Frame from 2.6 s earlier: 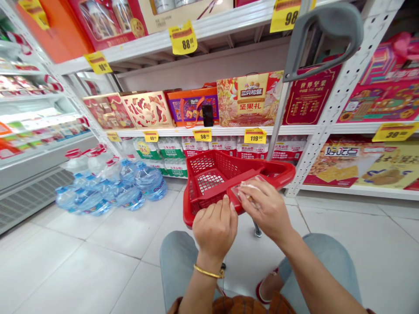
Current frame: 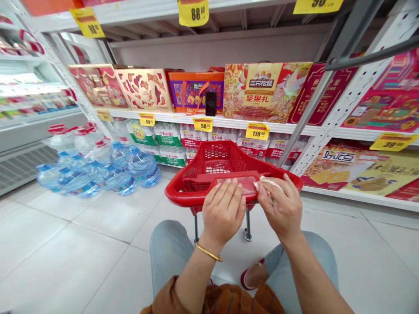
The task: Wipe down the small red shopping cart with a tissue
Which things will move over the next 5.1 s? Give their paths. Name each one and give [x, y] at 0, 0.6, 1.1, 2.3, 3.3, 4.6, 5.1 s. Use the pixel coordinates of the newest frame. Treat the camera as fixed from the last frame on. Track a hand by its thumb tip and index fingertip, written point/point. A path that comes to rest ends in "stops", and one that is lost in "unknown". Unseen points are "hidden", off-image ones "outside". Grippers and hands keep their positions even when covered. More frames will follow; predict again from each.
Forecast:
crumpled white and pink tissue: [263, 182] [260, 187] [268, 188] [260, 188] [253, 187] [281, 185] [258, 193]
left hand: [242, 199]/[244, 186] [245, 202]/[246, 187] [243, 201]/[244, 187] [233, 199]/[237, 188] [234, 200]/[238, 188] [226, 198]/[229, 186] [244, 207]/[249, 192]
right hand: [258, 189]/[257, 185] [251, 201]/[249, 189] [258, 196]/[257, 191] [250, 194]/[249, 191] [244, 199]/[241, 191] [272, 192]/[271, 186] [251, 206]/[247, 198]

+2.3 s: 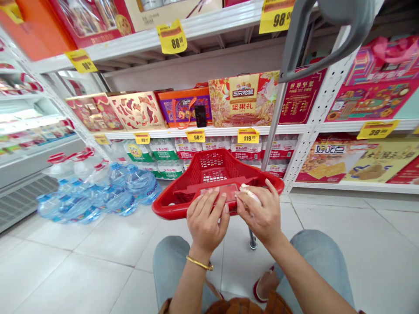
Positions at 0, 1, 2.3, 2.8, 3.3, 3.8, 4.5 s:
small red shopping cart: [217, 178] [214, 178] [216, 179] [206, 179] stops
crumpled white and pink tissue: [248, 192] [241, 193] [267, 187] [245, 197] [249, 191] [249, 184] [244, 193]
left hand: [224, 206]/[227, 194] [225, 207]/[228, 195] [217, 206]/[218, 194] [234, 212]/[237, 197] [235, 209]/[237, 196] stops
right hand: [239, 199]/[238, 196] [233, 204]/[229, 197] [260, 194]/[258, 189] [240, 210]/[236, 203] [248, 198]/[245, 196] [251, 185]/[249, 184] [240, 200]/[235, 198]

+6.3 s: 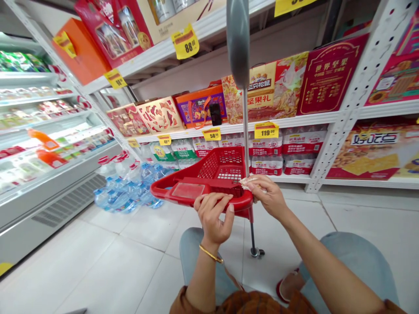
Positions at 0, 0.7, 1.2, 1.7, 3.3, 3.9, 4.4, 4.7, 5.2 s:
small red shopping cart: [216, 177] [213, 179] [214, 179] [212, 178] [210, 182] [215, 179] [222, 180] [221, 179] [237, 184]
crumpled white and pink tissue: [246, 183] [241, 194] [239, 198] [247, 203] [234, 196] [243, 202] [253, 192] [243, 170] [234, 146]
left hand: [230, 205]/[234, 198] [223, 210]/[228, 203] [232, 212]/[237, 210] [254, 212]/[240, 187] [247, 209]/[240, 214] [243, 210]/[236, 194] [227, 211]/[229, 208] [222, 211]/[224, 211] [209, 190]/[223, 171]
right hand: [248, 186]/[243, 187] [243, 198]/[239, 196] [240, 205]/[235, 204] [271, 201]/[246, 181] [236, 196]/[236, 202] [248, 216]/[239, 201] [258, 186]/[252, 180] [248, 163]/[247, 151] [245, 141]/[238, 129]

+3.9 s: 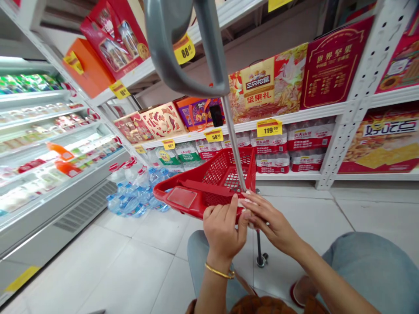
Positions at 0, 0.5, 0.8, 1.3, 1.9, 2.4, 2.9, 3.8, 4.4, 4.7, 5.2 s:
small red shopping cart: [216, 181] [223, 181] [222, 180] [235, 186] [248, 176] [244, 171] [246, 170] [251, 176] [249, 175] [251, 178] [241, 177]
crumpled white and pink tissue: [245, 203] [256, 193] [242, 171] [230, 148] [217, 146] [222, 148] [228, 172] [236, 170] [230, 181] [232, 190] [233, 192]
left hand: [246, 212]/[238, 195] [230, 213]/[232, 210] [224, 214]/[227, 213] [208, 193]/[219, 173] [205, 136]/[223, 125] [209, 132]/[218, 125] [212, 132]/[211, 120] [218, 174]/[234, 165] [221, 171]/[233, 161] [219, 170]/[234, 162] [226, 185]/[238, 176]
right hand: [251, 218]/[241, 203] [261, 186]/[255, 180] [247, 163]/[246, 151] [240, 142]/[233, 130] [223, 148]/[221, 121] [214, 168]/[214, 142] [223, 189]/[225, 172] [236, 171]/[234, 155] [225, 181]/[223, 180] [228, 193]/[227, 192] [229, 189]/[229, 186]

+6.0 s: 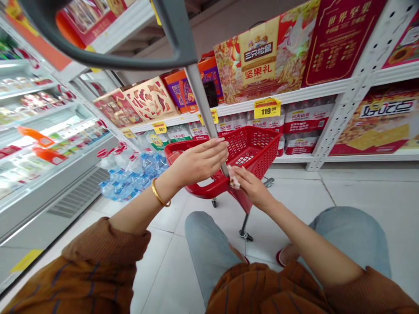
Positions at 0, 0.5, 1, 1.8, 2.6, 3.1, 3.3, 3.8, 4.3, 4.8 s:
small red shopping cart: [239, 159] [232, 160] [234, 157] [247, 157] [251, 155] [253, 153] [253, 153] [250, 154] [248, 153] [247, 154]
crumpled white and pink tissue: [234, 179] [238, 173] [243, 182] [238, 182] [244, 176] [244, 180] [244, 184] [248, 184] [246, 182] [247, 189]
left hand: [218, 163]/[230, 157] [222, 178]/[229, 166] [224, 185]/[234, 175] [231, 182]/[238, 173] [237, 184]/[242, 175] [236, 181]/[240, 174] [236, 181]/[240, 174] [242, 184]/[246, 179] [241, 185]/[244, 181] [241, 185]/[244, 182]
right hand: [237, 184]/[227, 174] [242, 182]/[236, 169] [242, 185]/[248, 173] [235, 192]/[240, 181] [242, 183]/[244, 171] [241, 189]/[243, 178] [243, 192]/[242, 182] [249, 186]/[248, 178] [243, 189]/[248, 179] [245, 196]/[247, 187]

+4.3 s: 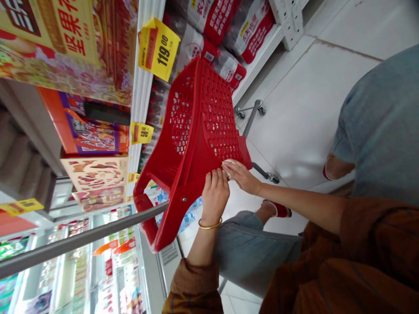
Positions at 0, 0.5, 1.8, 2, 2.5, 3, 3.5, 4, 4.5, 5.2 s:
crumpled white and pink tissue: [227, 169] [239, 166] [237, 163] [238, 163] [249, 162] [236, 161] [243, 158] [236, 153] [234, 154] [242, 155]
left hand: [223, 182]/[224, 171] [224, 183]/[226, 172] [231, 178]/[231, 167] [230, 177]/[230, 168] [230, 179]/[231, 170] [231, 179]/[231, 169] [230, 179]/[232, 169] [228, 174]/[231, 160] [229, 175]/[231, 165] [237, 171]/[237, 161]
right hand: [233, 176]/[224, 168] [244, 173]/[236, 166] [239, 165]/[233, 157] [240, 171]/[235, 159] [251, 169]/[247, 157] [240, 166]/[234, 155] [243, 166]/[238, 159] [239, 161]/[233, 150] [236, 163]/[229, 156] [245, 163]/[238, 156]

